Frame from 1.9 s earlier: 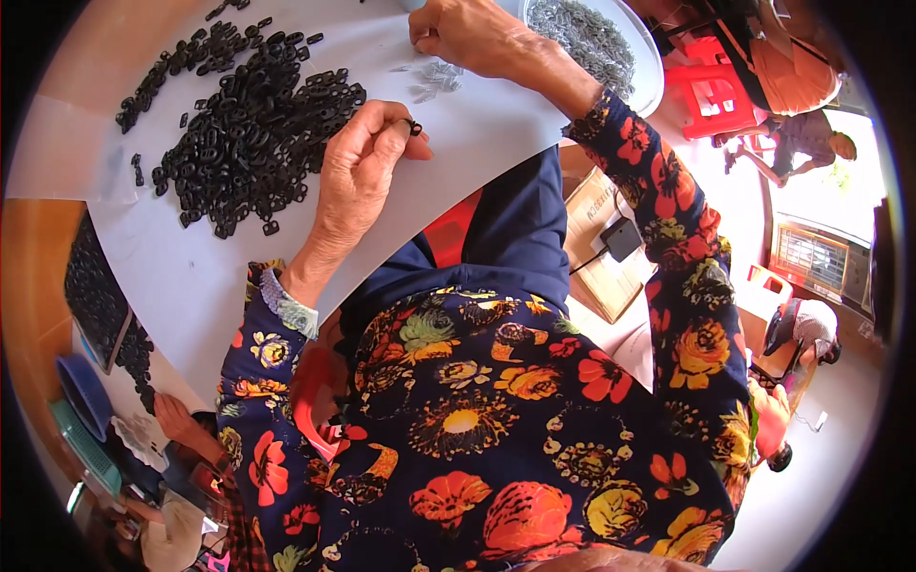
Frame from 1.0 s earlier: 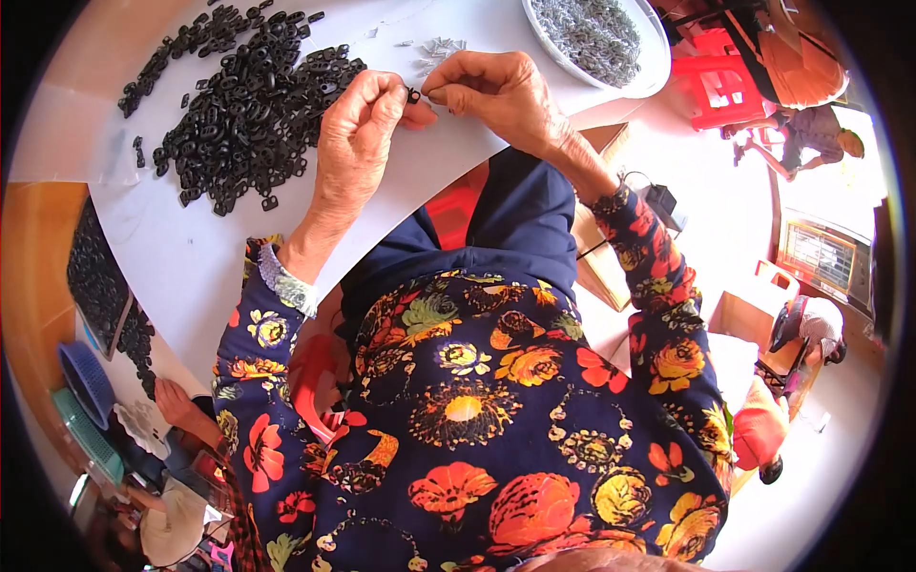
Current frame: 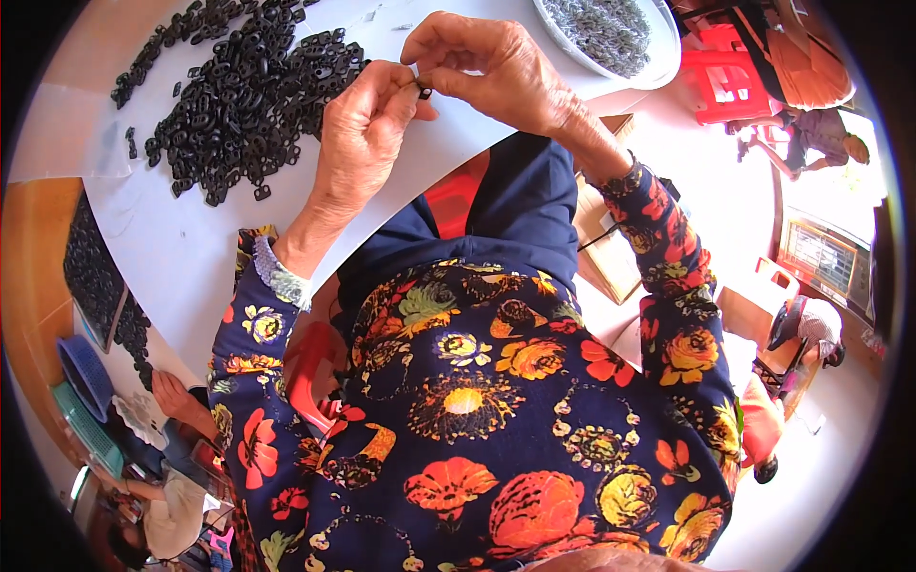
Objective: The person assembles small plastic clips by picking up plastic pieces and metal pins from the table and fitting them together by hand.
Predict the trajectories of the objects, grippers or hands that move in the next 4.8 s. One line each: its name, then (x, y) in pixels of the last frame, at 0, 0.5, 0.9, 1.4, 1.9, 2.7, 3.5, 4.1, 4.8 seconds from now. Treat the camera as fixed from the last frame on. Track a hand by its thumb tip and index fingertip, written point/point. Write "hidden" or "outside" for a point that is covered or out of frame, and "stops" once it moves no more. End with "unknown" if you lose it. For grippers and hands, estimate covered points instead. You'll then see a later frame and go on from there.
small black plastic clip lever: (425, 92) (422, 89) (422, 90) (419, 85) (414, 79) (418, 70) (408, 74) stops
black plastic clip frame: hidden hidden hidden hidden hidden hidden hidden (308, 6) (398, 56)
left hand: (416, 85)/(419, 89) (422, 92)/(421, 86) (418, 92)/(420, 86) (414, 90)/(414, 86) (410, 85)/(412, 80) (338, 43)/(341, 32) (270, 7)/outside (313, 9)/(301, 7) (395, 42)/(401, 57)
right hand: (428, 75)/(412, 54) (425, 69)/(413, 57) (412, 75)/(424, 72) (415, 67)/(418, 66) (411, 57)/(415, 62) (420, 73)/(424, 74) (412, 86)/(414, 82) (415, 83)/(412, 80) (421, 68)/(410, 41)

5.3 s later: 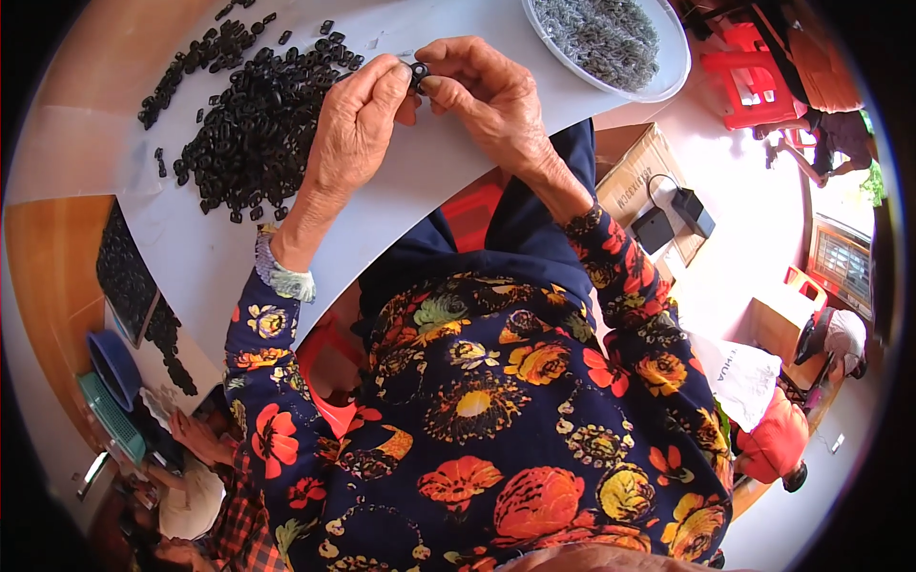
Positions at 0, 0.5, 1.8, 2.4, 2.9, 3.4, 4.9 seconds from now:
small black plastic clip lever: (419, 84) (415, 84) (421, 94) (428, 97) (438, 84) (385, 59) hidden
black plastic clip frame: (418, 73) (415, 77) (420, 91) (428, 94) (440, 82) (385, 59) hidden
left hand: (409, 68)/(409, 89) (406, 73)/(404, 87) (407, 79)/(407, 96) (416, 79)/(414, 102) outside (314, 12)/outside (411, 137)/(409, 136)
right hand: (429, 85)/(422, 55) (422, 95)/(412, 60) (413, 112)/(427, 88) (420, 110)/(428, 90) (429, 99)/(433, 81) (437, 78)/(425, 60) outside

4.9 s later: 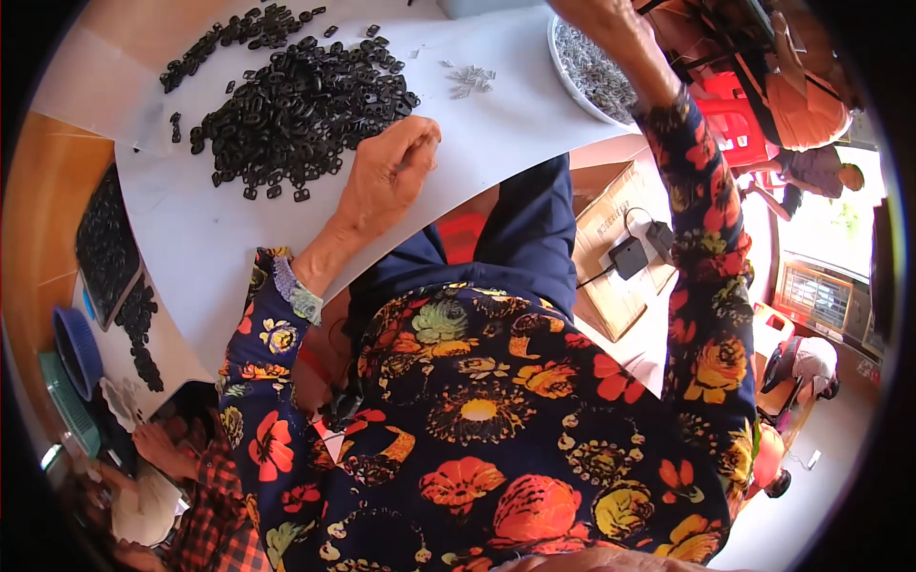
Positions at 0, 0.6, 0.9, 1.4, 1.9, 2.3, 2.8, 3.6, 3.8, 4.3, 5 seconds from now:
small black plastic clip lever: hidden hidden hidden (393, 61) (416, 73) (437, 84) (448, 85) (448, 95) stops
left hand: (435, 143)/(433, 142) (436, 152)/(440, 143) (433, 147)/(439, 139) (385, 59)/(397, 46) (405, 58)/(412, 42) (429, 84)/(452, 47) (442, 86)/(442, 85) (441, 95)/(448, 99) stops
right hand: outside (432, 44)/(432, 45) (426, 44)/(426, 38) (459, 113)/(452, 103) (456, 111)/(449, 99) (450, 97)/(443, 83) (458, 95)/(452, 88) (458, 85)/(449, 77) (463, 82)/(453, 68) (462, 83)/(453, 68) (456, 83)/(445, 79)

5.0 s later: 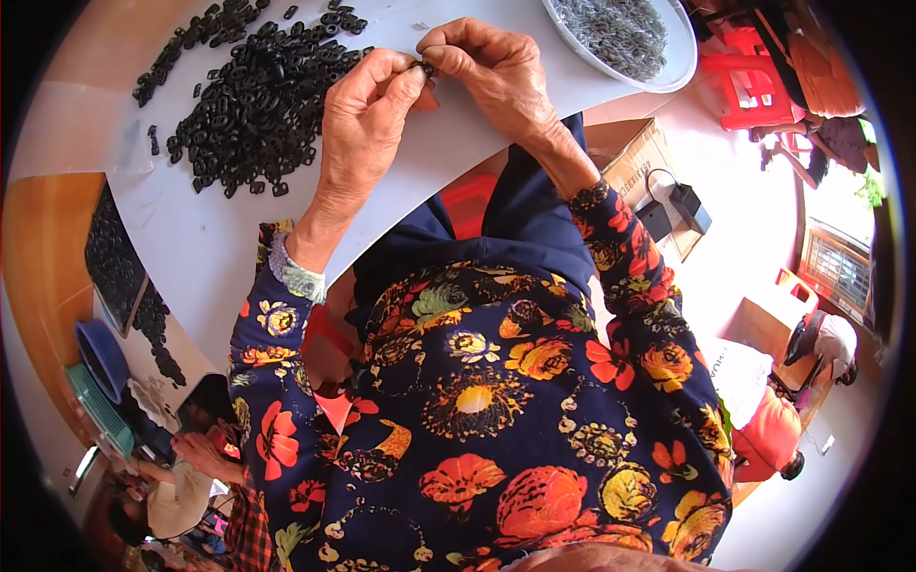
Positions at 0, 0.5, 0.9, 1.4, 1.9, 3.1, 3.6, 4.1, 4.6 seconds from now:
left hand: (420, 71)/(423, 77) (419, 78)/(419, 80) (419, 76)/(423, 77) (404, 74)/(413, 76) (410, 67)/(423, 73) (401, 68)/(413, 83) (417, 74)/(425, 83) (293, 8)/outside (332, 21)/(330, 9)
right hand: (431, 53)/(421, 50) (424, 53)/(426, 58) (422, 55)/(423, 61) (425, 47)/(421, 53) (427, 46)/(422, 55) (428, 51)/(420, 54) (424, 56)/(423, 63) (432, 63)/(428, 64) (428, 71)/(422, 66)

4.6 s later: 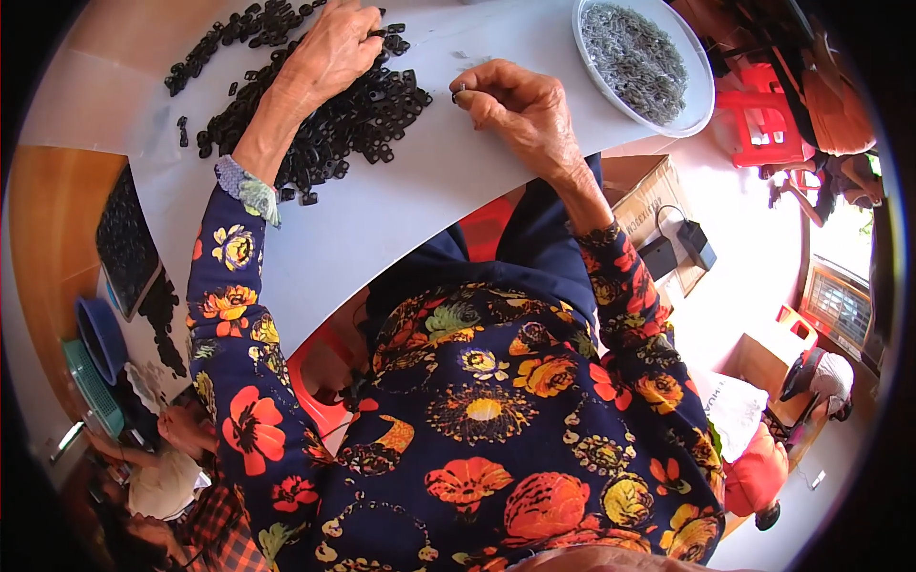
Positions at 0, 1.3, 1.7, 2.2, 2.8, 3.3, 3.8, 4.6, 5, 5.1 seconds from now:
black plastic clip frame: (376, 33) (441, 69) (446, 74) (450, 72) (464, 73) (457, 76) (456, 79) (458, 90) stops
left hand: (374, 38)/(372, 26) (435, 55)/(443, 55) (441, 60)/(449, 56) (447, 58)/(453, 55) (451, 62)/(452, 79) (447, 65)/(445, 86) (449, 69)/(439, 87) (445, 78)/(439, 89) (448, 79)/(448, 83) (450, 79)/(449, 82)
right hand: (464, 99)/(458, 94) (464, 89)/(461, 72) (467, 87)/(462, 68) (467, 88)/(462, 63) (475, 81)/(474, 61) (469, 86)/(464, 58) (468, 86)/(463, 63) (454, 114)/(456, 77) (455, 114)/(461, 83) (455, 115)/(463, 86)

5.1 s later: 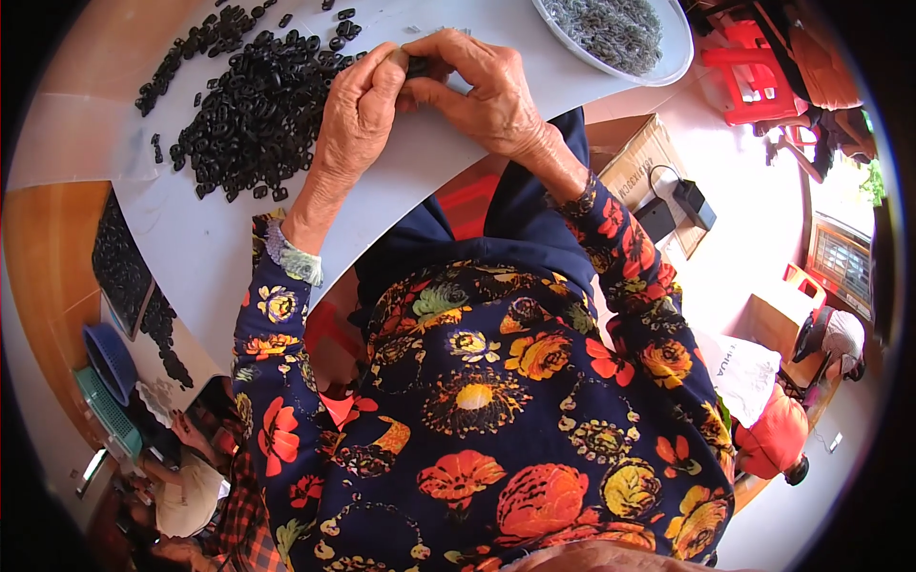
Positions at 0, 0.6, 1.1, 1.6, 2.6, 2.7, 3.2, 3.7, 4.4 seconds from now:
small black plastic clip piece: hidden hidden hidden hidden (366, 38) (362, 34) (364, 34) (365, 35) (305, 116)
left hand: (402, 55)/(405, 59) (409, 59)/(409, 79) (408, 52)/(397, 79) (410, 62)/(411, 90) (438, 93)/(442, 109) (438, 87)/(441, 113) (438, 91)/(438, 112) (421, 84)/(433, 108) (318, 121)/(301, 89)
right hand: (413, 90)/(417, 59) (416, 93)/(427, 69) (417, 87)/(414, 55) (427, 66)/(413, 54) (372, 35)/(354, 35) (367, 34)/(349, 30) (359, 39)/(374, 37) (372, 44)/(364, 35) (370, 102)/(344, 55)

